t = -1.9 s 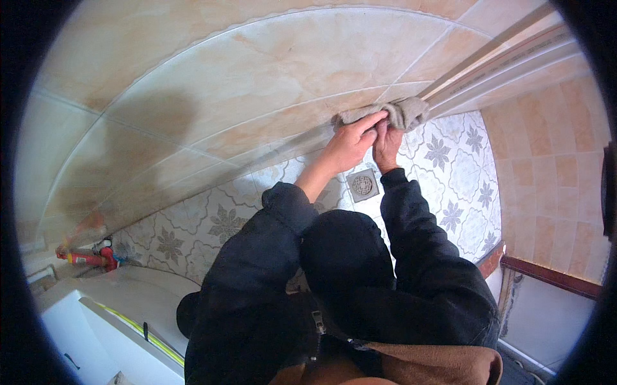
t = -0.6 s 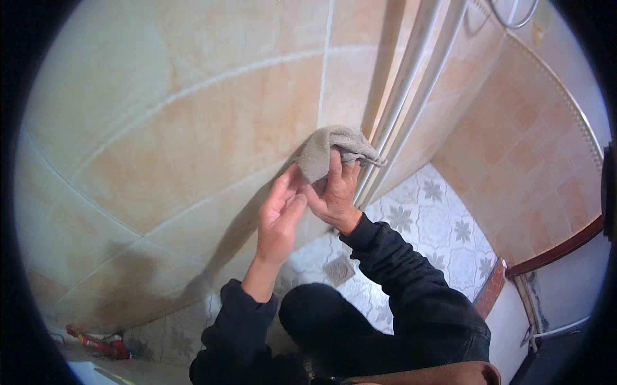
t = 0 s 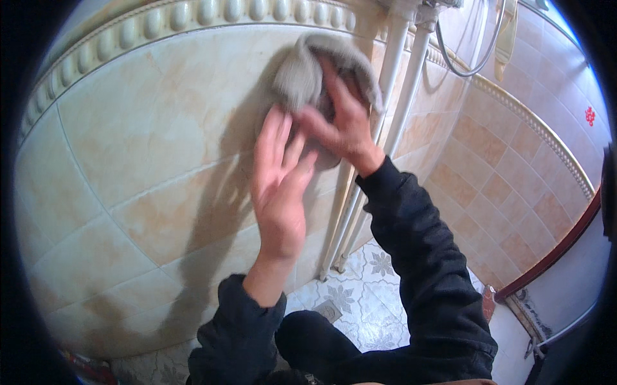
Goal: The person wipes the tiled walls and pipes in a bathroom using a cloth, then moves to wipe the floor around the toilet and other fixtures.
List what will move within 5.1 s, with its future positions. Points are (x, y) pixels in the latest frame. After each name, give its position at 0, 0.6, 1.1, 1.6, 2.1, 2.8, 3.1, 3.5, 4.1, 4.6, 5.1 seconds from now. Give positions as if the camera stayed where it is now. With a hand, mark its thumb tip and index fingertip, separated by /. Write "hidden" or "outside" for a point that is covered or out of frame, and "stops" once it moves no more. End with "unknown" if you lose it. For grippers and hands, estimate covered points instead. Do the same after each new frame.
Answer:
gray-beige cleaning cloth: (320, 72) (338, 117) (337, 233) (331, 253) (402, 125) (368, 195) (338, 249) (341, 252) (404, 124) (420, 75) (425, 138)
left hand: (305, 167)/(274, 111) (366, 139)/(361, 102) (321, 250)/(325, 239) (325, 268)/(318, 253) (376, 186)/(372, 143) (359, 205)/(368, 184) (349, 222)/(356, 204) (341, 217)/(344, 196) (343, 209)/(336, 191) (347, 208)/(339, 192) (347, 215)/(340, 193)
right hand: (294, 116)/(319, 54) (372, 86)/(412, 61) (333, 238)/(354, 222) (325, 257)/(337, 244) (403, 124)/(417, 105) (364, 200)/(381, 182) (340, 247)/(356, 234) (347, 250)/(346, 244) (390, 138)/(405, 113) (410, 77)/(420, 56) (419, 137)/(434, 122)

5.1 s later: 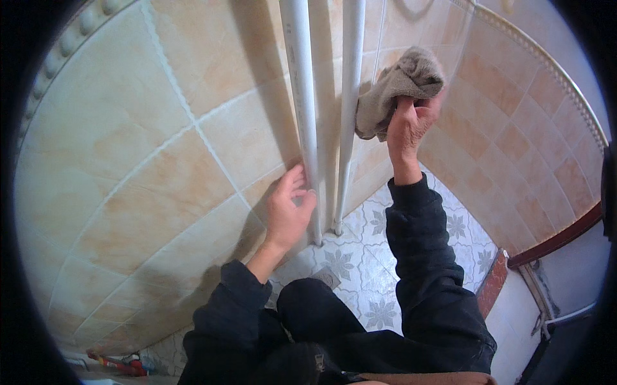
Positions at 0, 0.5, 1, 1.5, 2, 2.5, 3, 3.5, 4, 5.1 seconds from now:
gray-beige cleaning cloth: (403, 85) (331, 148) (321, 240) (370, 211) (373, 134) (349, 207) (367, 156) (387, 127) (358, 193) (410, 100)
left hand: (312, 191)/(303, 165) (301, 194)/(300, 175) (299, 211)/(303, 194) (356, 211)/(352, 181) (335, 213)/(343, 193) (338, 228)/(347, 217) (363, 198)/(359, 170) (378, 163)/(374, 138) (368, 205)/(366, 193) (415, 119)/(409, 107)
right hand: (394, 84)/(414, 61) (314, 169)/(323, 139) (323, 232)/(325, 223) (358, 221)/(356, 215) (366, 141)/(370, 126) (351, 199)/(345, 198) (350, 169)/(366, 156) (377, 134)/(394, 120) (357, 198)/(344, 198) (396, 107)/(406, 98)

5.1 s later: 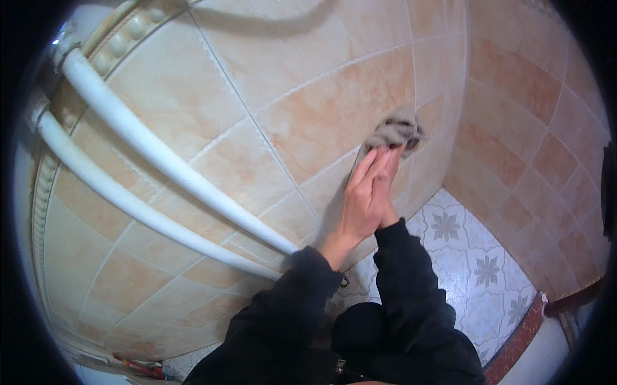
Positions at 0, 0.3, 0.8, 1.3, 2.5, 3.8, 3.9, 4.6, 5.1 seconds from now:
gray-beige cleaning cloth: (395, 135) (284, 134) outside (381, 122) (389, 214) (379, 245) (384, 243) (429, 199) (388, 14)
left hand: (382, 175)/(382, 152) (322, 235)/(295, 188) (353, 69)/(336, 23) (380, 186)/(378, 156) (388, 236)/(390, 221) (375, 249)/(377, 245) (377, 251)/(381, 247) (395, 226)/(402, 213) (382, 166)/(385, 144)
right hand: (373, 149)/(392, 131) (271, 181)/(256, 142) (302, 17)/outside (356, 143)/(382, 117) (368, 228)/(378, 215) (388, 241)/(376, 237) (390, 242)/(377, 239) (437, 198)/(422, 188) (368, 24)/outside

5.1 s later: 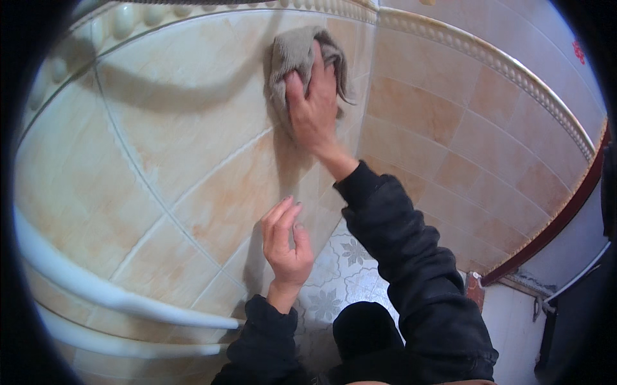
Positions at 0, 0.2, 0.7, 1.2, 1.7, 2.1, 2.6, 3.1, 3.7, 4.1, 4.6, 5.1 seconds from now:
gray-beige cleaning cloth: (305, 64) (330, 22) (359, 90) (312, 103) (355, 125) (310, 180) (344, 149) (318, 222) (340, 190) (337, 210) (305, 247) (364, 165)
left hand: (297, 226)/(299, 206) (309, 201)/(315, 183) (321, 182)/(326, 164) (334, 163)/(324, 133) (334, 185)/(332, 161) (327, 211)/(309, 188) (328, 209)/(323, 185) (321, 238)/(309, 225) (327, 234)/(321, 217) (320, 252)/(314, 238) (321, 248)/(315, 239) (380, 198)/(387, 185)
right hand: (283, 76)/(317, 41) (319, 26)/(337, 1) (355, 76)/(363, 76) (299, 128)/(306, 90) (346, 125)/(356, 115) (294, 195)/(306, 172) (334, 155)/(348, 143) (306, 226)/(314, 218) (336, 189)/(343, 188) (337, 208)/(340, 209) (295, 248)/(287, 248) (376, 164)/(362, 162)

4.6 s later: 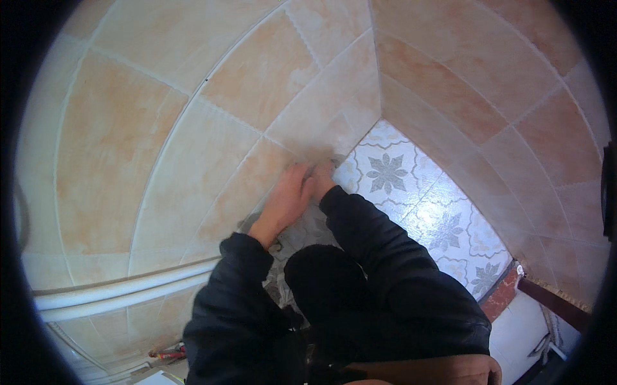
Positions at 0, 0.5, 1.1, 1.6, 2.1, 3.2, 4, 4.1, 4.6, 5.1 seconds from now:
gray-beige cleaning cloth: (322, 157) (387, 58) hidden hidden outside (403, 92) (438, 107) (466, 84) (585, 165) (524, 166)
left hand: (309, 182)/(307, 165) (391, 136)/(410, 113) (508, 39)/outside outside (446, 36)/(431, 1) (382, 147)/(385, 147) (412, 157)/(418, 154) (430, 144)/(438, 137) unknown
right hand: (304, 160)/(301, 156) (412, 59)/(385, 50) unknown

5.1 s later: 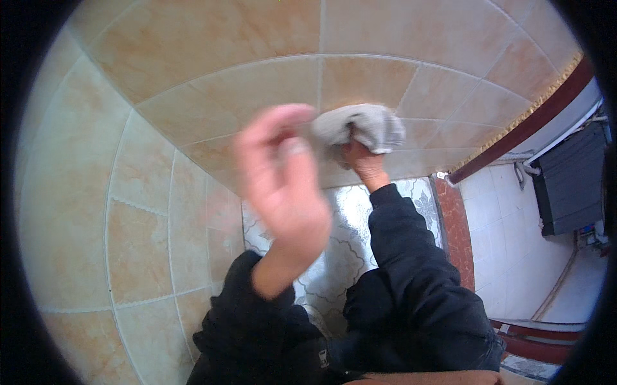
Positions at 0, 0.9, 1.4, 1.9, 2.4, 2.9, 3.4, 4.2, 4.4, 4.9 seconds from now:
gray-beige cleaning cloth: (361, 127) (312, 161) (388, 172) (309, 190) (360, 146) (404, 31) (507, 35) hidden hidden hidden
left hand: (293, 155)/(291, 124) (290, 173)/(292, 166) (321, 201)/(325, 196) (286, 209)/(289, 205) (339, 167)/(342, 150) (371, 112)/(347, 75) (383, 83)/(370, 41) outside (436, 5)/outside outside
right hand: (340, 140)/(353, 117) (324, 149)/(310, 145) (396, 161)/(383, 155) (307, 175)/(295, 174) (376, 132)/(347, 126) (363, 59)/(398, 29) (497, 11)/(516, 22) unknown

